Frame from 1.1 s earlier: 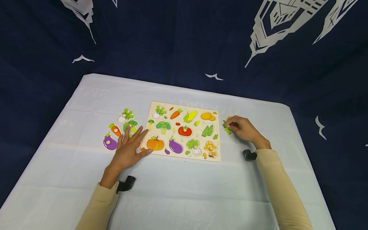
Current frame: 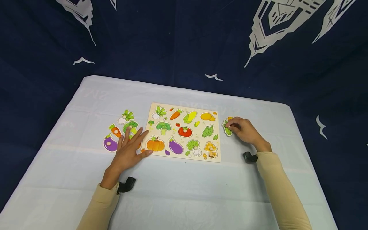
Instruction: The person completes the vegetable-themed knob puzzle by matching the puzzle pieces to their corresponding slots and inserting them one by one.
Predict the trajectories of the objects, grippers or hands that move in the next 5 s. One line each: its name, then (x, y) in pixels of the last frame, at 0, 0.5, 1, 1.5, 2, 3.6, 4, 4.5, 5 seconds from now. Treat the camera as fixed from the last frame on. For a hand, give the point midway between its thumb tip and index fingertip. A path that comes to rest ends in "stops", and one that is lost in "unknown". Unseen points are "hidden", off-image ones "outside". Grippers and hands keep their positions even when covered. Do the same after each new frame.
green pea pod puzzle piece: (228, 128) (226, 127) (222, 128) (217, 129) (212, 130) (207, 131) stops
right hand: (232, 127) (229, 127) (225, 127) (222, 128) (216, 129) (210, 131) (216, 127) (230, 121) (236, 121)

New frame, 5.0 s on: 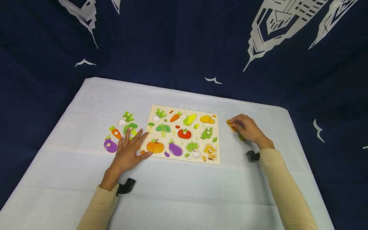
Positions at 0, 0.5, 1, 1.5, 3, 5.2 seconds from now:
orange-brown potato puzzle piece: (232, 125) (232, 125) (232, 125) (227, 123) (207, 119) (207, 119)
right hand: (235, 124) (237, 124) (236, 124) (232, 122) (212, 119) (241, 126)

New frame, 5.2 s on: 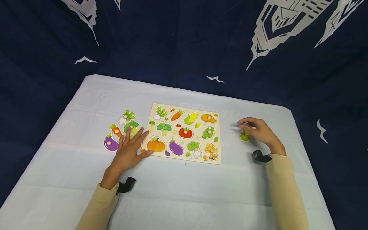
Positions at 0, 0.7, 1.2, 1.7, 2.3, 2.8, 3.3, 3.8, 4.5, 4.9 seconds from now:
yellow corn puzzle piece: (246, 134) (246, 134) (246, 134) (246, 134) (242, 131) (231, 125) (215, 121) (201, 119) (190, 118) (190, 118)
right hand: (243, 125) (251, 134) (250, 135) (251, 134) (247, 130) (235, 124) (219, 120) (206, 118) (194, 119) (193, 118)

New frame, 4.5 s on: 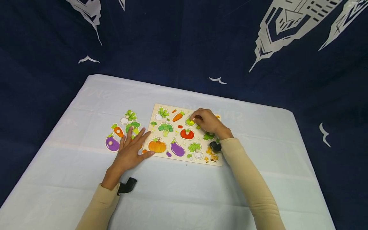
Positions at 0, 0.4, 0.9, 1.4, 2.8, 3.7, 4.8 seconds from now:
right hand: (196, 120) (195, 119) (195, 119) (212, 116) (228, 140) unknown

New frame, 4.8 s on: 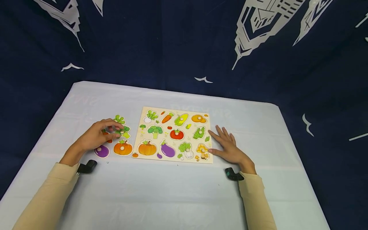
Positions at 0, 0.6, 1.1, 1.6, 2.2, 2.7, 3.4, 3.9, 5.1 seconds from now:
green broccoli puzzle piece: (123, 132) (123, 132) (123, 132) (124, 132) (128, 129) (138, 130) (151, 131) (155, 131) (155, 131)
left hand: (126, 133) (127, 133) (127, 133) (128, 133) (131, 130) (142, 131) (155, 132) (159, 132) (160, 129)

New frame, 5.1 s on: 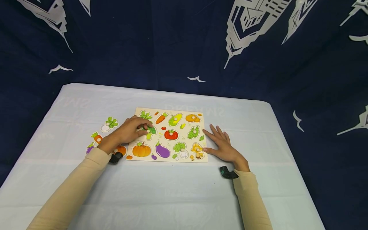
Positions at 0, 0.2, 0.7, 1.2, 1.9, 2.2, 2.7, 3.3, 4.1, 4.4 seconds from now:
orange pumpkin puzzle piece: (118, 150) (118, 150) (118, 150) (118, 150) (116, 151) (116, 151) (116, 150) (116, 149) (129, 145) (132, 146)
left hand: (154, 130) (151, 129) (136, 131) (126, 141) (121, 152) (120, 153) (121, 154) (120, 151) (132, 148) (136, 148)

